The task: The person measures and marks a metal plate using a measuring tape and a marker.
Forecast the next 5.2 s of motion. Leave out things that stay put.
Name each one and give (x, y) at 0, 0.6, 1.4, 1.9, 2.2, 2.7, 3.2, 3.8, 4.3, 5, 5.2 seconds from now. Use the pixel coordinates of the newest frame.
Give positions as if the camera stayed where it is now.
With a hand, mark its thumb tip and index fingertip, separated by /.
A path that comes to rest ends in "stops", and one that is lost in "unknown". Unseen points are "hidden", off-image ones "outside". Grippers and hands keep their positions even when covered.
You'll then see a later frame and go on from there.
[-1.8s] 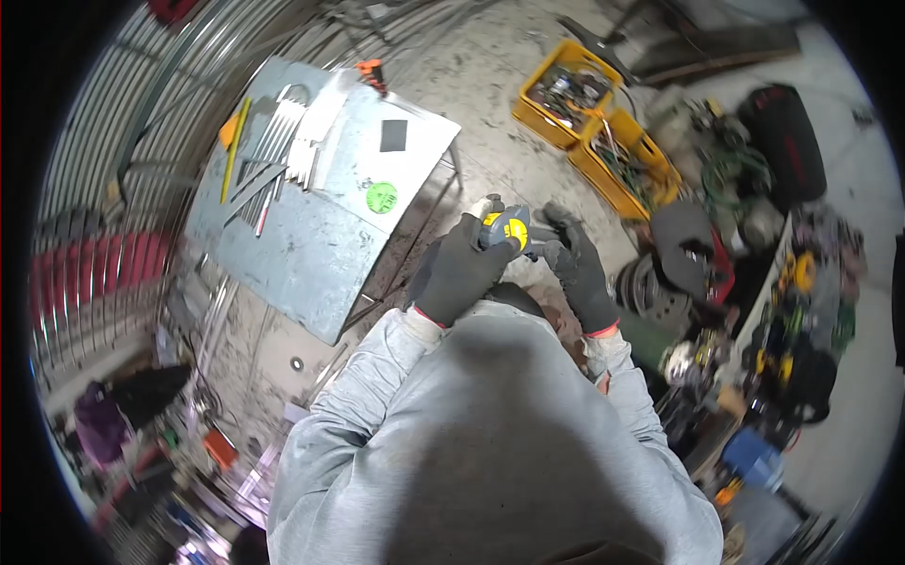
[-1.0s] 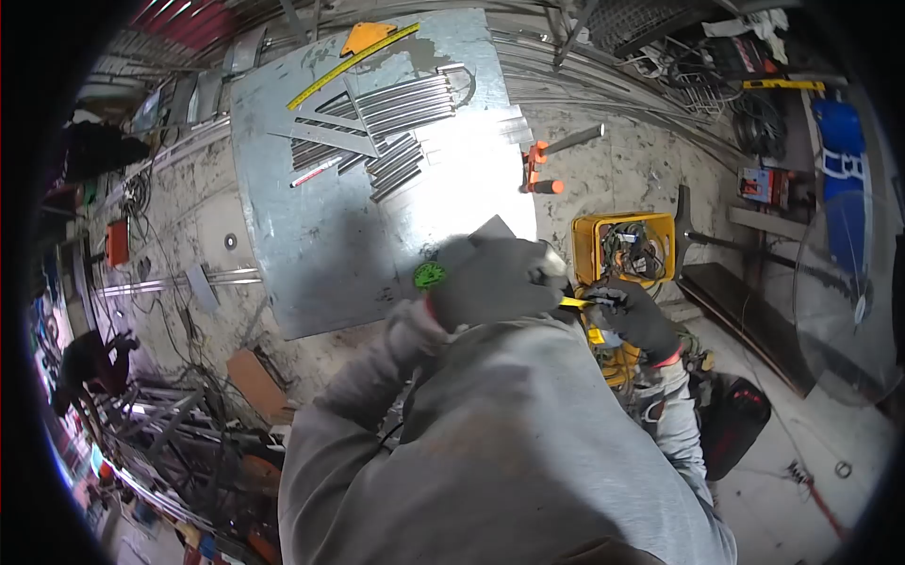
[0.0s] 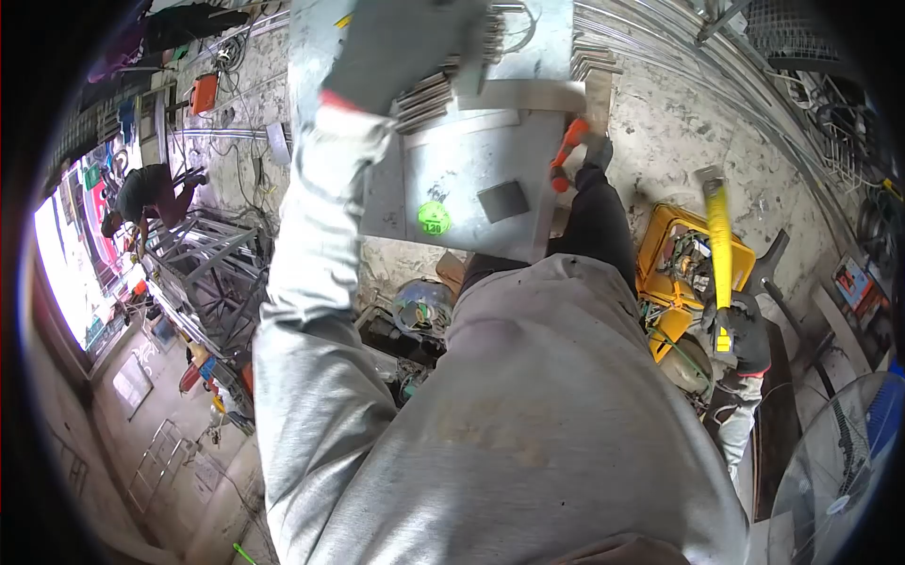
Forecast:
yellow and grey tape measure: (724, 336) (604, 269) (603, 257) (605, 263) (604, 269) (605, 271) (608, 265) (604, 273) (603, 272) (605, 268) (608, 265)
narrow metal plate: (520, 95) (488, 202) (494, 196) (490, 188) (491, 190) (497, 197) (498, 196) (497, 204) (495, 199) (504, 200) (506, 198)
left hand: (498, 12)/(470, 3) (426, 191)/(443, 177) (438, 180)/(454, 156) (432, 172)/(450, 160) (431, 178)/(438, 154) (441, 179)/(456, 160) (445, 179)/(462, 161) (442, 177)/(461, 164) (433, 173)/(450, 151) (443, 176)/(461, 155) (444, 177)/(461, 156)
right hand: (722, 317)/(715, 303) (583, 234)/(577, 236) (585, 225)/(569, 213) (583, 226)/(570, 205) (584, 234)/(558, 222) (575, 237)/(560, 229) (593, 224)/(574, 217) (575, 239)/(562, 231) (574, 237)/(561, 228) (582, 232)/(566, 228) (588, 226)/(569, 217)

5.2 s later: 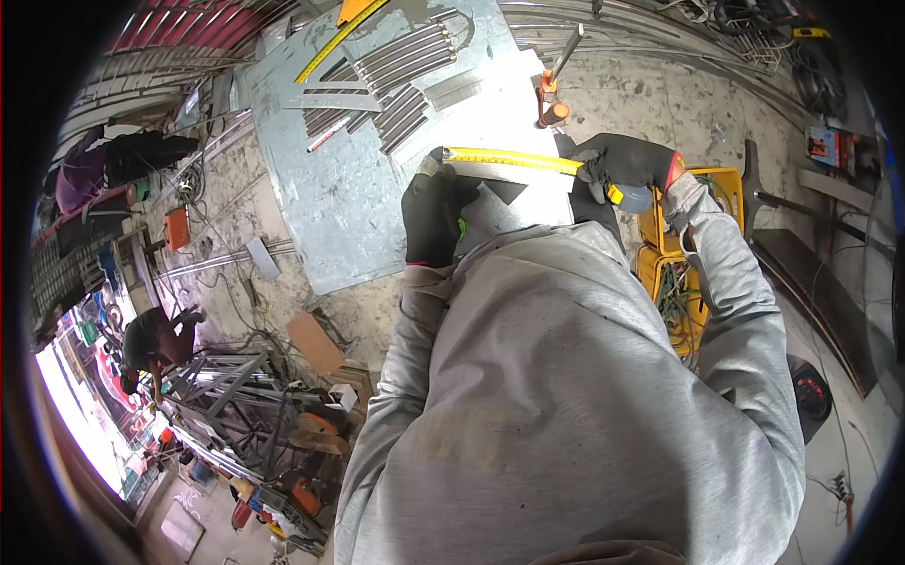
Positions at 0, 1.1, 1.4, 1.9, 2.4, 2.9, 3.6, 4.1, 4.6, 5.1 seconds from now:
left hand: (444, 168)/(452, 151) (441, 170)/(453, 154) (472, 179)/(473, 176) (457, 173)/(461, 162) (444, 169)/(456, 158) (456, 173)/(463, 155) (461, 176)/(465, 161) (451, 170)/(458, 155) (450, 170)/(461, 156) (451, 182)/(461, 174)
right hand: (593, 171)/(572, 173) (589, 180)/(566, 174) (588, 181)/(575, 181) (591, 181)/(575, 181) (589, 179)/(587, 184) (586, 180)/(574, 183) (581, 185)/(571, 186) (575, 181)/(570, 181) (576, 180)/(573, 174) (583, 190)/(583, 192)

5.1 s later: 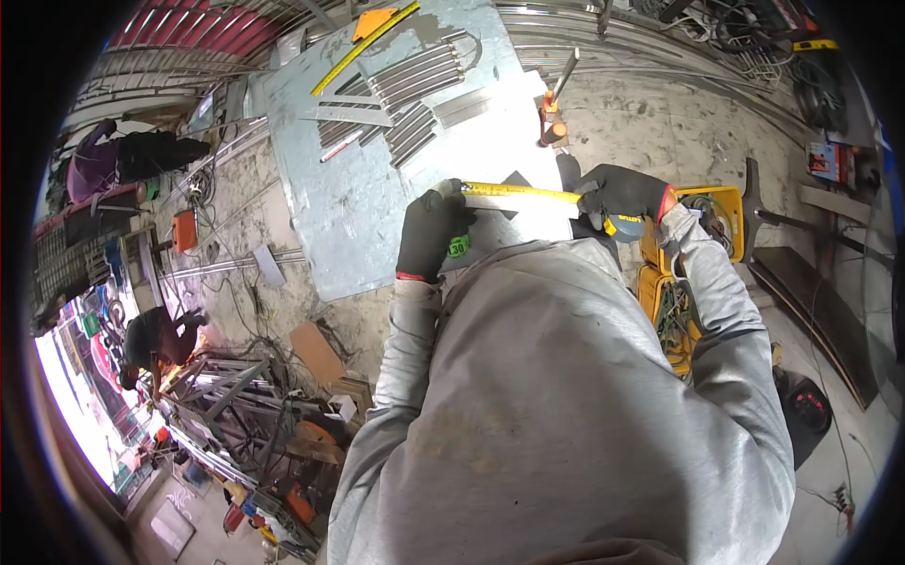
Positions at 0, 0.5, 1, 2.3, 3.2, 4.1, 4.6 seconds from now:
yellow and grey tape measure: (624, 226) (623, 218) (622, 218) (621, 225) (622, 222) (623, 246) (627, 252)
narrow metal plate: (520, 203) (521, 206) (522, 206) (521, 202) (521, 204) (527, 233) (532, 234)
left hand: (457, 196)/(467, 189) (460, 201)/(466, 194) (451, 206)/(443, 193) (462, 201)/(463, 177) (462, 202)/(467, 179) (469, 241)/(473, 219) (463, 234)/(464, 228)
right hand: (582, 206)/(582, 208) (584, 199)/(585, 200) (587, 200)/(587, 204) (586, 205)/(580, 201) (583, 198)/(581, 200) (586, 228)/(581, 224) (592, 231)/(578, 231)

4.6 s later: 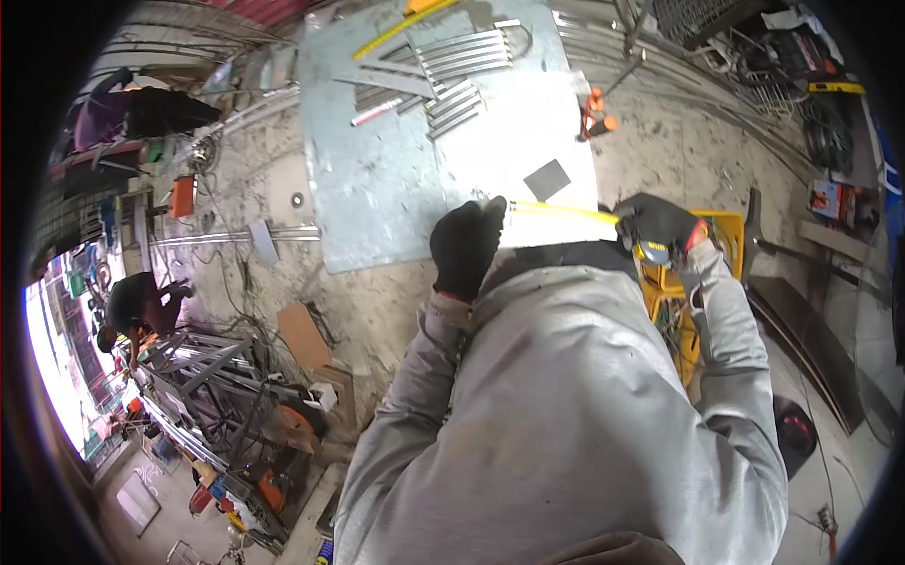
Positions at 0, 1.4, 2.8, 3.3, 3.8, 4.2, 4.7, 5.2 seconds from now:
yellow and grey tape measure: (652, 253) (641, 243) (648, 235) (649, 225) (650, 232) (659, 240) (660, 241) (646, 234)
white and red marker: (375, 112) hidden hidden (417, 220) (501, 247) hidden hidden hidden
left hand: (498, 214)/(499, 209) (397, 125)/(384, 114) (428, 146)/(415, 155) (448, 217)/(452, 220) (517, 245)/(497, 241) (531, 267)/(530, 260) (525, 265)/(521, 254) (506, 221)/(511, 220)

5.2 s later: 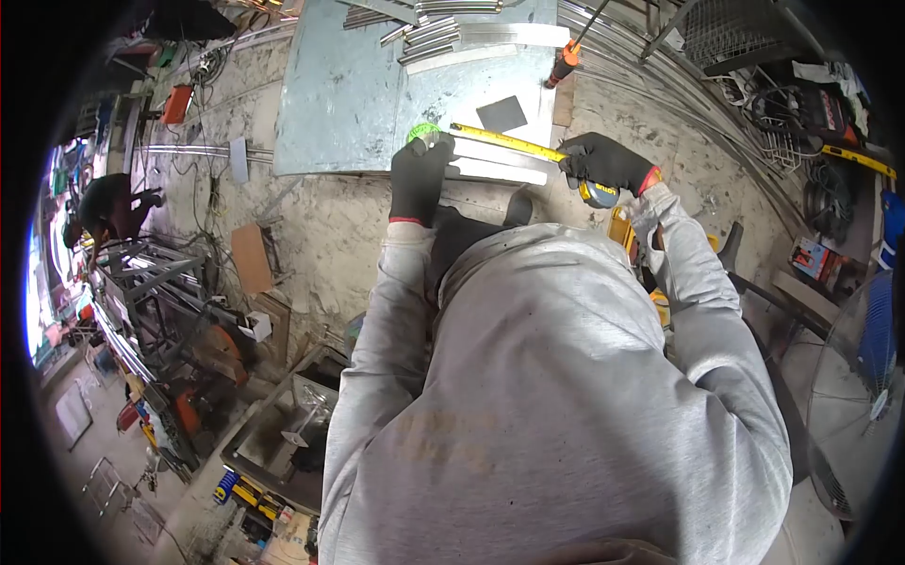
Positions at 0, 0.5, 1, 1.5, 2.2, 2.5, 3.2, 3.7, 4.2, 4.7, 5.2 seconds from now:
yellow and grey tape measure: (598, 194) (600, 206) (606, 205) (611, 203) (608, 208) (607, 210) stops
left hand: (445, 139)/(453, 143) (455, 135)/(461, 134) (462, 142)/(465, 142) (462, 143)/(464, 141) (460, 141)/(467, 125) (459, 140)/(467, 126) (455, 142)/(463, 127) (450, 136)/(455, 126) stops
right hand: (562, 167)/(559, 169) (572, 178)/(561, 171) (576, 177)/(567, 172) (578, 174)/(571, 174) (573, 181)/(564, 180) stops

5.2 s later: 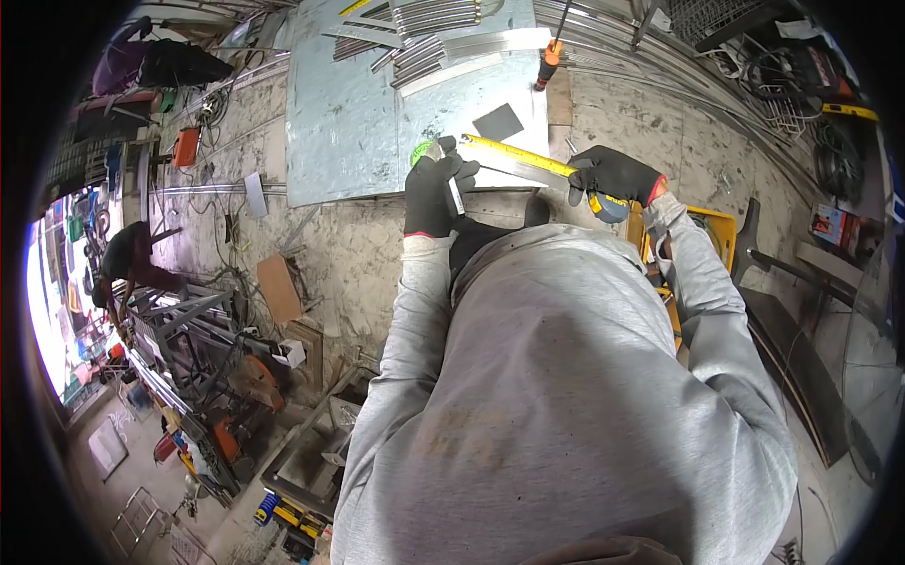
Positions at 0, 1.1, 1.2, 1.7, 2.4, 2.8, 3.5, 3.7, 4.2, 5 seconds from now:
yellow and grey tape measure: (608, 208) (607, 204) (606, 205) (605, 204) (609, 198) (613, 187) stops
white and red marker: (455, 194) (456, 194) (455, 193) (457, 192) (454, 200) (438, 200) (407, 200) (417, 197) (378, 186) (415, 182)
left hand: (452, 157)/(454, 145) (449, 156)/(450, 144) (451, 158)/(452, 146) (449, 162)/(447, 145) (445, 162)/(449, 152) (412, 190)/(411, 174) (388, 183)/(396, 165) (404, 191)/(404, 172) (395, 188)/(419, 189) (434, 182)/(436, 173)
right hand: (571, 180)/(570, 183) (574, 180)/(567, 180) (573, 178)/(565, 174) (572, 178)/(565, 173) (568, 174)/(567, 174) (573, 167)/(570, 171) stops

